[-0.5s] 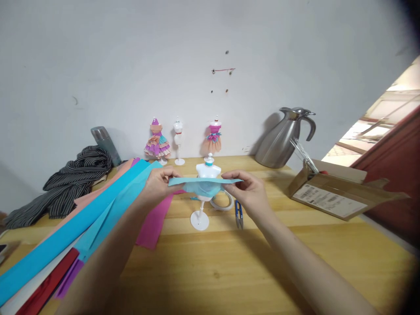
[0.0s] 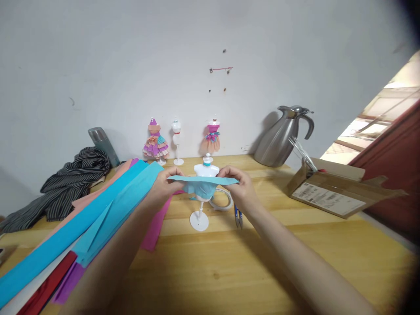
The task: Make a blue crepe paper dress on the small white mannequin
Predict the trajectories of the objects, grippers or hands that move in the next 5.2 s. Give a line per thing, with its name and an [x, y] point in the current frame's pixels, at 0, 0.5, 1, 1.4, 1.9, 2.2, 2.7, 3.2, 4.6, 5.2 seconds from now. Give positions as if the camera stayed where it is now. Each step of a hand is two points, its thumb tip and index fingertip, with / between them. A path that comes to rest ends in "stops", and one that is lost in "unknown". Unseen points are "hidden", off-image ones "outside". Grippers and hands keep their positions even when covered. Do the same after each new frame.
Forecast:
left hand: [188, 181]/[183, 182] [192, 178]/[188, 175] [196, 180]/[193, 177] [200, 179]/[197, 176] [201, 183]/[199, 176] [202, 182]/[200, 173] [196, 183]/[196, 176] [192, 184]/[191, 180] [197, 183]/[193, 182] [198, 184]/[200, 175]
right hand: [218, 182]/[220, 182] [212, 181]/[217, 178] [211, 182]/[216, 179] [209, 182]/[217, 182] [209, 183]/[215, 184] [210, 185]/[216, 185] [213, 184]/[218, 184] [210, 187]/[215, 181] stops

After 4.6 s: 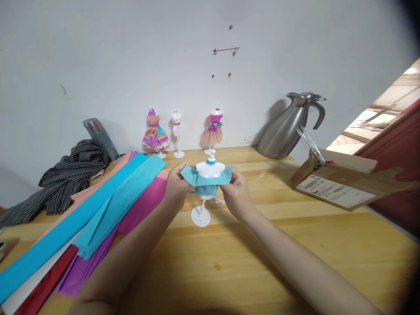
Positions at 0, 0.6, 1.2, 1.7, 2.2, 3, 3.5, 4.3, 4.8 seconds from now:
small light blue crepe paper piece: [207, 181] [207, 181] [208, 181] [208, 184] [209, 185] [211, 192] [208, 195] [208, 187] [207, 185]
left hand: [199, 177]/[195, 175] [200, 177]/[201, 168] [203, 174]/[200, 175] [202, 177]/[202, 175] [207, 173]/[200, 164] [207, 178]/[205, 175] [204, 176]/[196, 171] unknown
right hand: [211, 179]/[216, 175] [211, 179]/[219, 174] [211, 178]/[216, 173] [211, 180]/[215, 174] [211, 180]/[214, 171] [214, 179]/[213, 179] [210, 189]/[211, 183] [209, 186]/[219, 182] [209, 186]/[221, 181]

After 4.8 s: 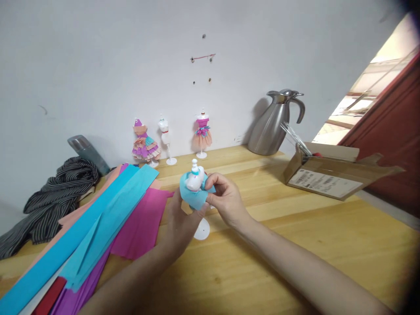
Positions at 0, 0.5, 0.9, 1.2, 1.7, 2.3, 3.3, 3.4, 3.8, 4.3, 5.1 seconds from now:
small light blue crepe paper piece: [196, 196] [192, 195] [188, 189] [188, 190] [187, 189] [188, 187] [193, 190] [192, 190] [190, 191] [191, 190] hidden
small white mannequin with blue collar: [198, 198] [195, 198] [190, 194] [191, 194] [188, 193] [188, 192] [198, 194] [198, 193] [199, 188] [198, 191] hidden
left hand: [205, 202]/[195, 187] [200, 200]/[198, 193] [193, 194]/[193, 190] [194, 193]/[194, 187] [190, 192]/[189, 199] [189, 190]/[190, 191] [202, 197]/[200, 190] [200, 198]/[199, 188] [200, 201]/[200, 197] [198, 200]/[199, 192] unknown
right hand: [196, 197]/[209, 190] [207, 203]/[205, 188] [200, 193]/[206, 194] [200, 195]/[202, 197] [202, 201]/[193, 205] [203, 198]/[194, 196] [203, 194]/[198, 194] [200, 194]/[195, 191] [196, 200]/[193, 191] [204, 195]/[196, 197] [214, 192]/[209, 188]

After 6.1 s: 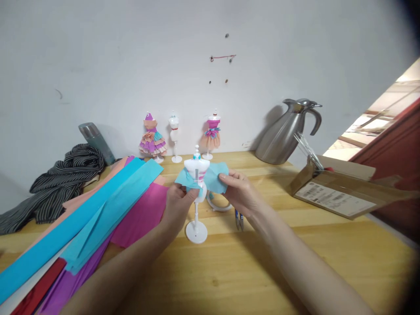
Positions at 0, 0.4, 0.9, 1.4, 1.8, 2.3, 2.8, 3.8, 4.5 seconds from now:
small light blue crepe paper piece: [205, 179] [204, 183] [201, 183] [199, 184] [200, 183] [197, 183] [203, 186] [205, 185] [200, 182]
small white mannequin with blue collar: [196, 186] [198, 189] [199, 188] [200, 188] [199, 187] [205, 181] [206, 188] [199, 185] [201, 185]
left hand: [201, 186]/[199, 177] [199, 186]/[197, 179] [200, 184]/[200, 180] [202, 186]/[201, 182] [201, 185]/[200, 183] [205, 194]/[201, 190] [208, 192]/[203, 186] [201, 185]/[199, 181] [202, 189]/[200, 186]
right hand: [218, 176]/[215, 178] [212, 186]/[210, 185] [203, 195]/[206, 203] [204, 199]/[197, 198] [210, 202]/[207, 204] [204, 192]/[206, 194] [224, 180]/[223, 185] [208, 194]/[209, 195] [206, 201]/[193, 196]

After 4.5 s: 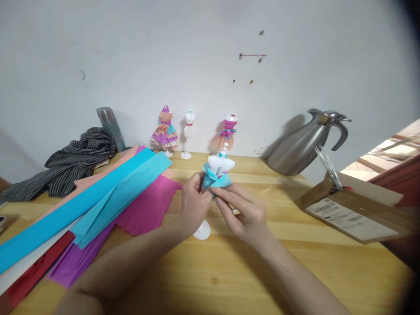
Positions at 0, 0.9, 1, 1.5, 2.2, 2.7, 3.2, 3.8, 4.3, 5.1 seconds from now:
small light blue crepe paper piece: [215, 179] [217, 179] [218, 179] [217, 179] [219, 180] [218, 181] [221, 183] [218, 181] [221, 182] [223, 182]
left hand: [216, 186]/[214, 183] [217, 183]/[215, 183] [217, 182]/[216, 183] [219, 184]/[217, 181] [224, 189]/[219, 185] [217, 186]/[216, 182] [217, 186]/[217, 184] [216, 184]/[213, 177] [223, 191]/[211, 171] [222, 191]/[213, 176]
right hand: [220, 199]/[208, 191] [223, 192]/[215, 180] [223, 192]/[215, 180] [227, 188]/[218, 182] [228, 190]/[222, 184] [235, 186]/[235, 175] [240, 189]/[240, 195] [234, 200]/[229, 200] [230, 190]/[231, 196] [234, 187]/[231, 191]

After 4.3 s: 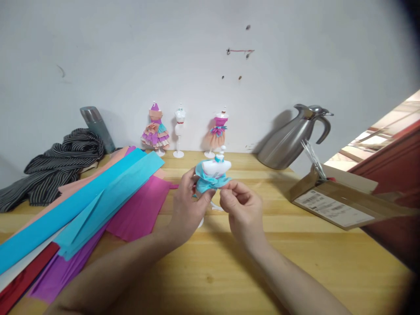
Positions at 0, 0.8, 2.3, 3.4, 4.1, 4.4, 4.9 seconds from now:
left hand: [214, 190]/[201, 170] [212, 190]/[204, 175] [211, 179]/[209, 185] [208, 188]/[205, 187] [207, 186]/[203, 187] [207, 184]/[206, 180] [215, 196]/[213, 176]
right hand: [220, 189]/[221, 195] [223, 186]/[221, 190] [219, 192]/[217, 186] [216, 201]/[202, 186] [219, 199]/[209, 186] [218, 199]/[208, 187] [210, 194]/[215, 179]

